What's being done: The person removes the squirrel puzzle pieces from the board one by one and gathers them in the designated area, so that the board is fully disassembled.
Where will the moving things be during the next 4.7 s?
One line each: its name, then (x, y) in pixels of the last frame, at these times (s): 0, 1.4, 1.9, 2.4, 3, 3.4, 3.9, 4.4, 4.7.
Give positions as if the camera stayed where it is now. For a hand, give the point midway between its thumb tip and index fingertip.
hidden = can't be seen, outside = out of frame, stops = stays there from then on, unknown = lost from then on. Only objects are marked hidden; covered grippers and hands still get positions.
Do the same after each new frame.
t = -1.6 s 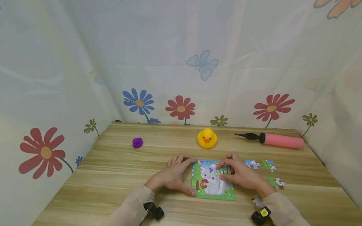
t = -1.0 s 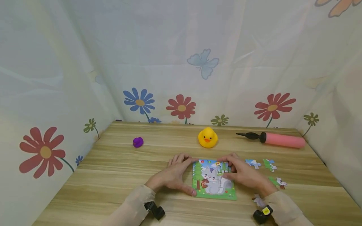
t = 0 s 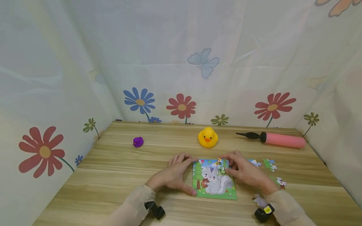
puzzle piece with sky and trees: (223, 164) (239, 159) (238, 163) stops
right hand: (218, 162) (232, 156) (231, 159) (231, 161) (231, 162) (231, 161) (234, 153) (232, 143) (229, 144)

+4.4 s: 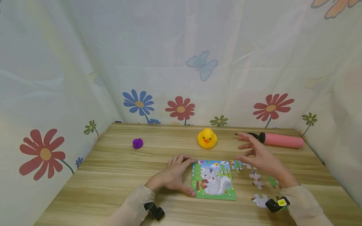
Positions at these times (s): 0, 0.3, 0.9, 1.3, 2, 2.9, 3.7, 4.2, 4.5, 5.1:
puzzle piece with squirrel tail top: (225, 178) (225, 178) (225, 178) (225, 178) (224, 178) (224, 178) (226, 172) (240, 162) (245, 166) (242, 177)
right hand: (231, 144) (228, 145) (222, 162) (218, 172) (216, 176) (217, 174) (219, 170) (233, 160) (239, 164) (236, 174)

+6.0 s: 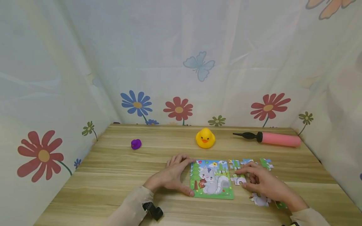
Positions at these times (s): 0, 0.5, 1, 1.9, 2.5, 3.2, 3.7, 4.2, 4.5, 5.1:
right hand: (233, 176) (233, 177) (233, 177) (234, 175) (235, 164) (225, 171) (219, 179) (217, 183) stops

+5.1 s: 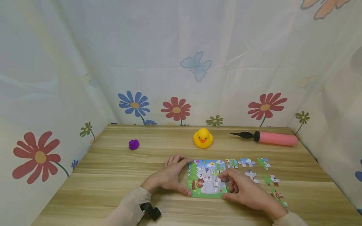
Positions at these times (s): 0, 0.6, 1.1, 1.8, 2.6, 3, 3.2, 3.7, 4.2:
puzzle piece with tail base and grass: (222, 186) (221, 186) (222, 184) (237, 172) (239, 191) (240, 196) stops
right hand: (215, 184) (215, 184) (215, 181) (229, 169) (233, 187) (233, 193) stops

